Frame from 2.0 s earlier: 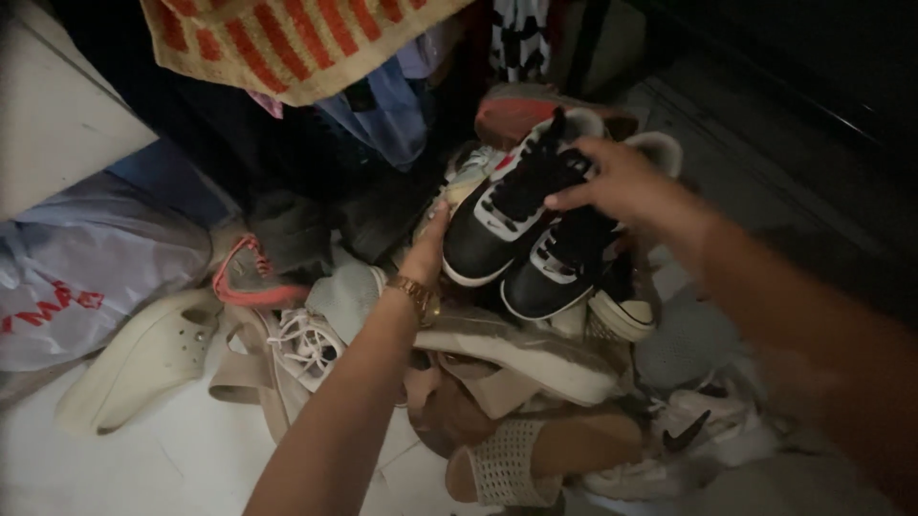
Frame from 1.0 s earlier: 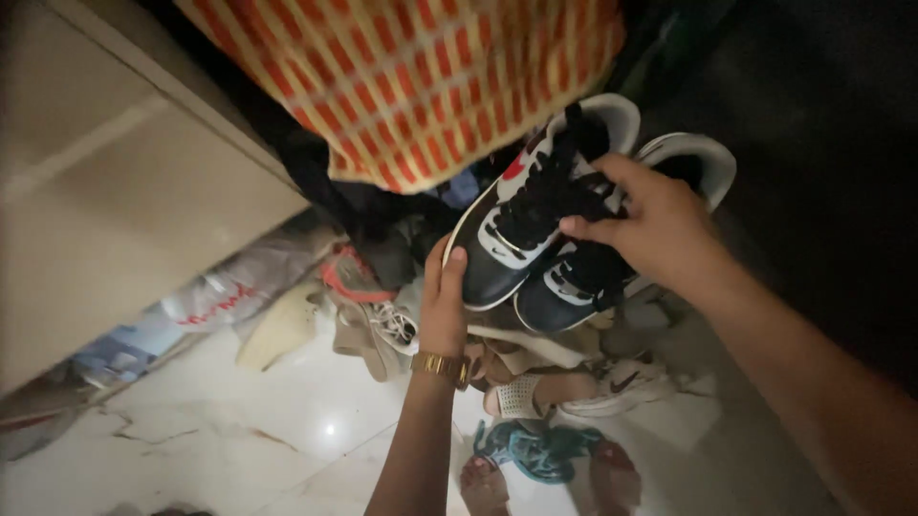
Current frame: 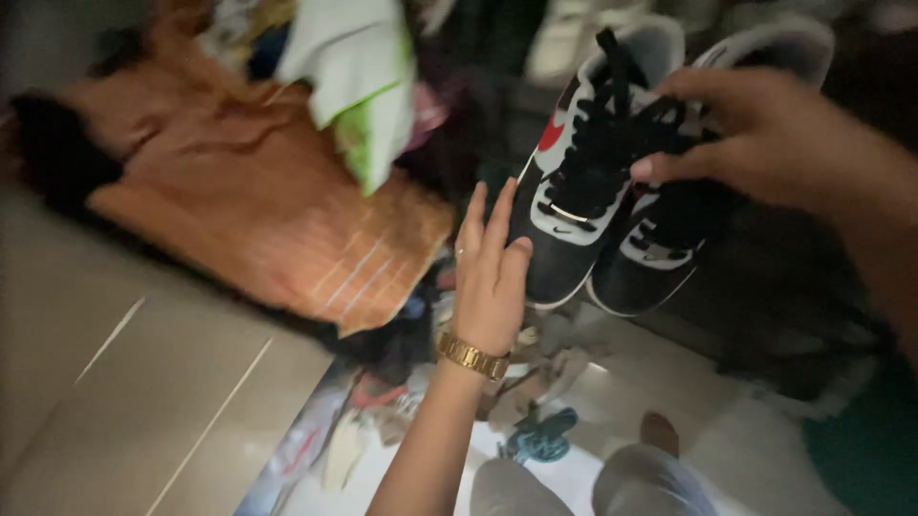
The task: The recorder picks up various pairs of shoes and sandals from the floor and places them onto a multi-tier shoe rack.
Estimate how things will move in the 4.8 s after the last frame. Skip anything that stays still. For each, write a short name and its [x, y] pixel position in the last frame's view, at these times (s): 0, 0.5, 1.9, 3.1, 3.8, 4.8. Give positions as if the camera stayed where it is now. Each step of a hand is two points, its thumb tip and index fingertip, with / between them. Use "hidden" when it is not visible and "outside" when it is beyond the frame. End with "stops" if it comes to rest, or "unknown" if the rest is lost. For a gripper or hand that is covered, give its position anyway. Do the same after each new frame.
pair of black and white Nike sneakers: [638, 179] outside outside outside outside outside
left hand: [522, 244]/[508, 185] outside [904, 155]/[899, 75] outside/[911, 77] outside/[910, 88] outside
right hand: [646, 176]/[652, 112] outside outside outside outside outside

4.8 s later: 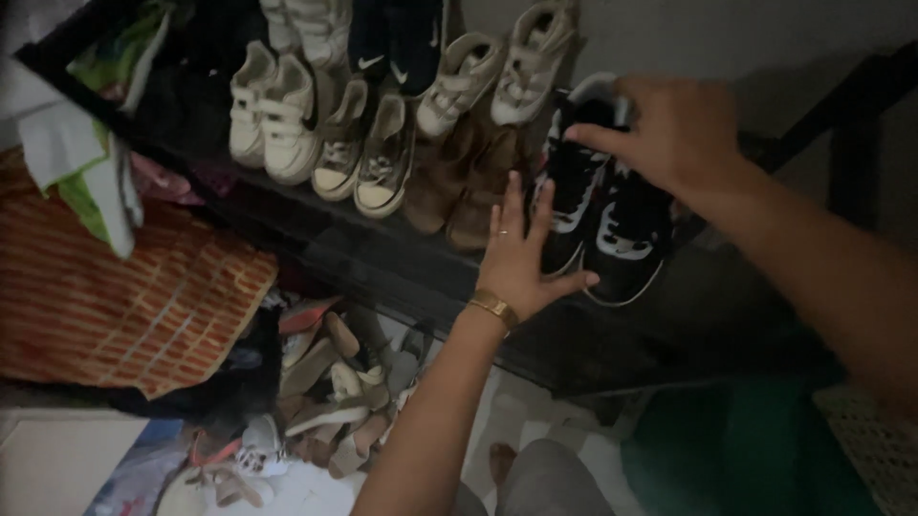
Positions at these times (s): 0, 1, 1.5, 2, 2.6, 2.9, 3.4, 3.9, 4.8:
beige platform slide sandal: [327, 420] [327, 420] [327, 420] [327, 420] [327, 420] [297, 433] [312, 429] [322, 358] [313, 368]
brown strappy sandal: hidden [339, 413] [339, 413] [339, 413] [339, 413] [339, 413] [328, 450] [286, 389] [256, 388]
left hand: [596, 285]/[552, 179] outside/[119, 514] outside [127, 515]/[135, 499] [252, 451]/[260, 442] [298, 447]/[291, 441] [302, 444]/[279, 441] [238, 411]/[236, 409] [210, 408]/[206, 402]
right hand: [572, 142]/[615, 89] [179, 483]/[163, 441] [174, 489]/[181, 463] [170, 451]/[170, 441] [289, 416]/[289, 406] [305, 436]/[299, 421] [332, 444]/[311, 412] [322, 378]/[322, 357] [313, 381]/[315, 361]

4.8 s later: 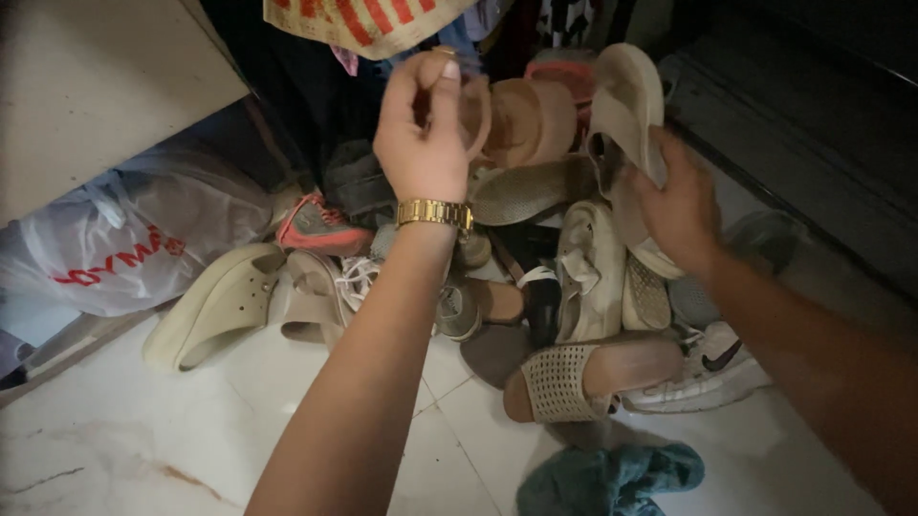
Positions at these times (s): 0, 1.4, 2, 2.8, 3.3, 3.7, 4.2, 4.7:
beige platform slide sandal: [631, 143] [611, 156] [579, 107] stops
brown strappy sandal: [509, 122] [521, 162] [467, 144] stops
grey knit slip-on sneaker: [384, 244] [384, 221] [370, 220] [198, 156] [217, 252] [214, 297] [194, 301] [228, 281]
pair of black slip-on shoes: [359, 179] [359, 179] [359, 179] [359, 179] [359, 179] [359, 179] [356, 206] [349, 180]
left hand: [449, 71]/[437, 59] [402, 245]/[401, 237] [415, 244]/[381, 186] [175, 105]/[152, 95] [344, 302]/[328, 240] [340, 288]/[341, 272] [338, 287]/[343, 278] [381, 244]/[377, 200]
right hand: [630, 167]/[655, 125] [588, 243]/[588, 235] [540, 232]/[523, 216] [545, 188]/[528, 145] [481, 181]/[490, 182] [411, 199]/[378, 173] [415, 247]/[417, 208] [437, 260]/[441, 259]

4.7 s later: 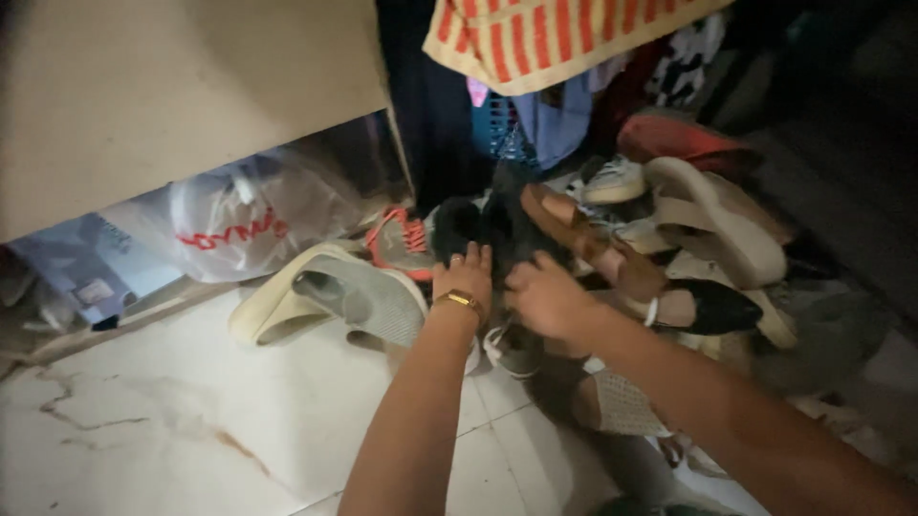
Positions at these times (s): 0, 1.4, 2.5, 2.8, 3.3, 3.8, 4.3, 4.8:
pair of black slip-on shoes: [488, 226] [576, 229] [546, 274] [537, 280] [544, 276] [557, 248] [615, 224] outside
left hand: [477, 285]/[484, 243] [581, 355]/[573, 327] [518, 250]/[479, 247] [513, 248]/[489, 242] [479, 219]/[467, 231] [476, 233]/[490, 228] [481, 219]/[488, 218] [751, 94]/[654, 41]
right hand: [533, 317]/[534, 315] [624, 265]/[603, 234] [537, 277]/[544, 271] [530, 300]/[565, 298] [561, 296]/[577, 269] [572, 278]/[588, 254] [653, 276]/[681, 244] outside

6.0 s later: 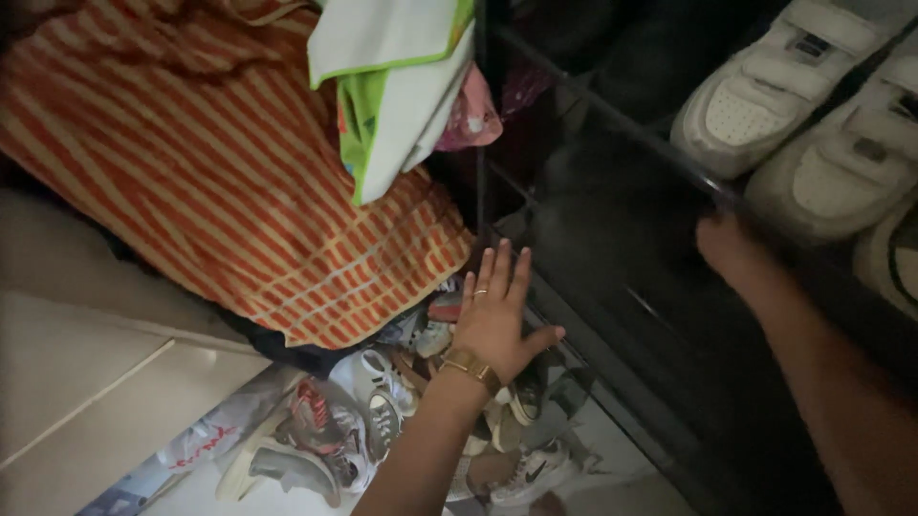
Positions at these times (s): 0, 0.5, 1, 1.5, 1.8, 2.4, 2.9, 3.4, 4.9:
pair of black slip-on shoes: [624, 236] [620, 213] [592, 205] [614, 191] [599, 186] [573, 187] [576, 168] [561, 192] hidden
left hand: [561, 334]/[522, 247] [603, 249]/[568, 181] [565, 198]/[529, 141] [588, 197]/[538, 138] [587, 180]/[531, 149] [555, 167]/[536, 145] [548, 173]/[534, 135] [530, 172]/[522, 152] [468, 299]/[465, 261]
right hand: [699, 216]/[685, 185] [704, 178]/[697, 161] [699, 198]/[694, 190] [692, 190]/[687, 191] [655, 167]/[647, 170] [612, 175]/[620, 176] [619, 152]/[644, 144] [599, 172]/[596, 188] [534, 311]/[562, 265]

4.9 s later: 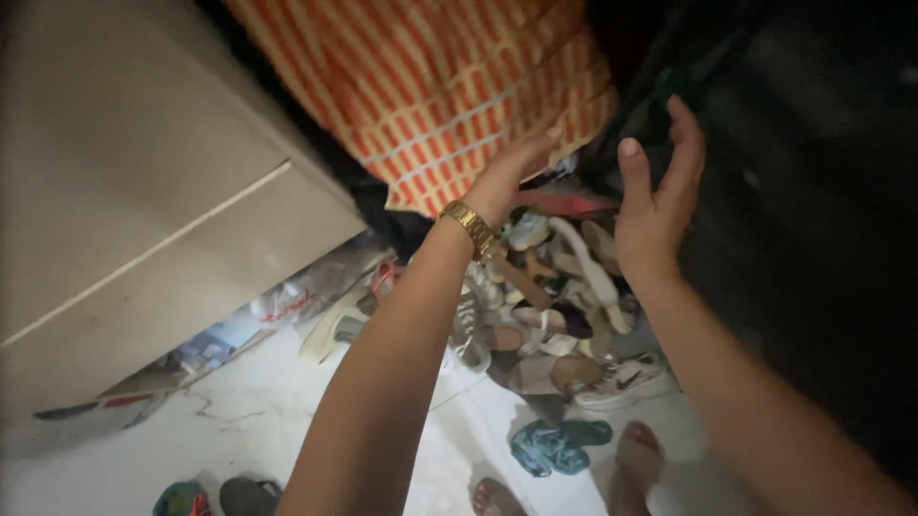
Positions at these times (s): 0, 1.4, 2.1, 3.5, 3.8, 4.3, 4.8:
brown strappy sandal: [522, 277] [522, 277] [522, 277] [448, 259] [461, 262] [396, 309] [407, 333]
grey canvas lace-up sneaker: [468, 327] [433, 313] [427, 320] [394, 299] [366, 300] [352, 300] [354, 296]
left hand: [549, 131]/[549, 113] [438, 347]/[430, 301] [418, 307]/[419, 283] [393, 283]/[390, 285] [359, 282]/[364, 283] [339, 283]/[344, 282] [343, 277]/[351, 284]
right hand: [627, 148]/[674, 107] [454, 289]/[445, 283] [462, 338]/[430, 287] [454, 279]/[446, 246] [472, 267]/[479, 233] [402, 327]/[403, 307] [481, 268]/[462, 257]

